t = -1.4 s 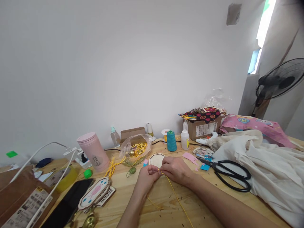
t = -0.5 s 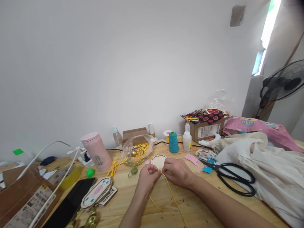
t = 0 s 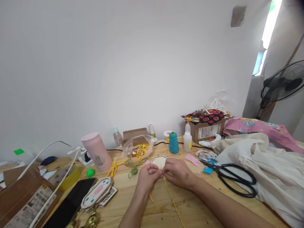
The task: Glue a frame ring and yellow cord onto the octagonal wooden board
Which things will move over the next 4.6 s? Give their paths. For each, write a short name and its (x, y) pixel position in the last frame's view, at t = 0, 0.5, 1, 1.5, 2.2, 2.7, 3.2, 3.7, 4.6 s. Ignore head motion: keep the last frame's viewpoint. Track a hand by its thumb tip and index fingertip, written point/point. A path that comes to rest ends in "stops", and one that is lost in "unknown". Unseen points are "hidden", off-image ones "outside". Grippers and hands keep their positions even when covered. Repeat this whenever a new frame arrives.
left hand: (165, 171)/(158, 169) (163, 168)/(158, 166) (163, 167)/(158, 165) (164, 168)/(159, 166) (164, 170)/(160, 166) (162, 172)/(159, 168) (162, 172)/(159, 168) (163, 173)/(163, 174) (165, 181)/(163, 191)
right hand: (166, 172)/(164, 174) (166, 171)/(164, 174) (164, 169)/(162, 172) (166, 168)/(165, 169) (163, 171)/(165, 174) (174, 162)/(175, 164) (202, 146)/(201, 154) (169, 174)/(168, 174) (174, 175)/(172, 175)

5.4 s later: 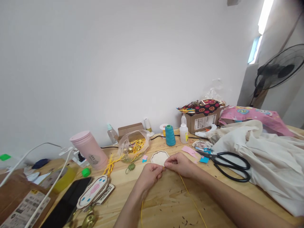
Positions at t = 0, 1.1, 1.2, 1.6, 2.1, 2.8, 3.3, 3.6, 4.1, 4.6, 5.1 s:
left hand: (167, 164)/(165, 175) (163, 162)/(164, 166) (164, 163)/(165, 167) (166, 163)/(165, 169) (165, 162)/(167, 166) (167, 161)/(170, 163) (163, 161)/(168, 162) (163, 162)/(168, 165) (165, 165)/(168, 168) (166, 165)/(169, 166) (166, 166)/(169, 170)
right hand: (165, 164)/(165, 170) (161, 158)/(168, 165) (160, 160)/(166, 165) (161, 159)/(166, 164) (162, 157)/(167, 163) (161, 156)/(165, 164) (162, 153)/(165, 164) (160, 168)/(163, 173) (166, 156)/(166, 163) stops

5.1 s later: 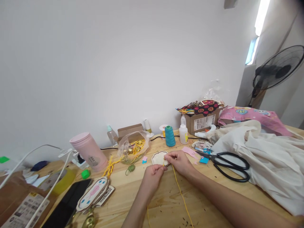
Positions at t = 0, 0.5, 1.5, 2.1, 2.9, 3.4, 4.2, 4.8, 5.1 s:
length of yellow cord: (166, 165) (164, 165) (164, 167) (166, 169) (169, 162) (167, 161) (161, 169) (161, 169) (162, 172)
left hand: (166, 167)/(169, 171) (167, 166)/(169, 171) (166, 167)/(168, 174) (163, 170)/(168, 177) (165, 171)/(166, 183) (164, 169)/(167, 173) (162, 166)/(163, 172) (162, 167)/(160, 161) (164, 169)/(160, 161)
right hand: (165, 156)/(167, 163) (165, 155)/(166, 161) (165, 158)/(166, 163) (162, 158)/(164, 165) (163, 157)/(166, 164) (168, 156)/(163, 161) (163, 168)/(163, 168) stops

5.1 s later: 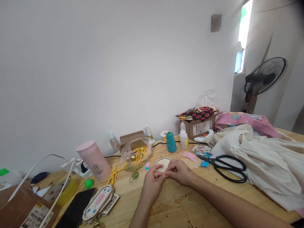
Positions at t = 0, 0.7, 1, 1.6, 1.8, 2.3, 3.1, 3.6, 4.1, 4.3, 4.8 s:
length of yellow cord: (166, 177) (167, 177) (168, 177) (167, 175) stops
right hand: (166, 172)/(165, 175) (241, 125)/(222, 147) (168, 164)/(171, 165) (174, 172)/(172, 173) (174, 170)/(172, 172) (176, 166)/(175, 168) (170, 170)/(168, 173) (169, 167)/(168, 168) stops

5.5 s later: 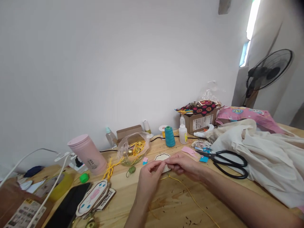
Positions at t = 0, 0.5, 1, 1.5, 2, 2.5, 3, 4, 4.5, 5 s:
left hand: (164, 164)/(166, 162) (159, 162)/(164, 159) (161, 162)/(164, 160) (166, 164)/(167, 169) (165, 164)/(167, 169) (164, 163)/(166, 167) (162, 159)/(165, 165) (148, 156)/(165, 155) (159, 159)/(181, 174) (162, 160)/(176, 176)
right hand: (167, 160)/(174, 168) (165, 160)/(175, 171) (169, 152)/(164, 158) (164, 162)/(164, 166) (165, 161)/(165, 168) (164, 160)/(163, 167) (164, 159)/(162, 164) (169, 150)/(167, 156) (163, 161)/(160, 163) (166, 162)/(164, 167)

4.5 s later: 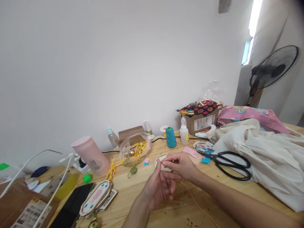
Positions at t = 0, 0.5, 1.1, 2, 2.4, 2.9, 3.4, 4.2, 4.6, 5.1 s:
length of yellow cord: (181, 182) (181, 182) (181, 182) (181, 182) (181, 182) (181, 182) (181, 182) (171, 171) (170, 170) (169, 168)
left hand: (159, 160)/(181, 175) (162, 161)/(177, 177) (162, 162)/(178, 183) (162, 162)/(177, 183) (153, 159)/(175, 172) (145, 157)/(166, 157) (152, 162)/(155, 161) (169, 172)/(172, 177) (170, 170)/(173, 174) (169, 166)/(172, 172)
right hand: (163, 162)/(160, 165) (167, 163)/(164, 168) (167, 162)/(165, 167) (166, 165)/(165, 169) (172, 152)/(173, 156) unknown

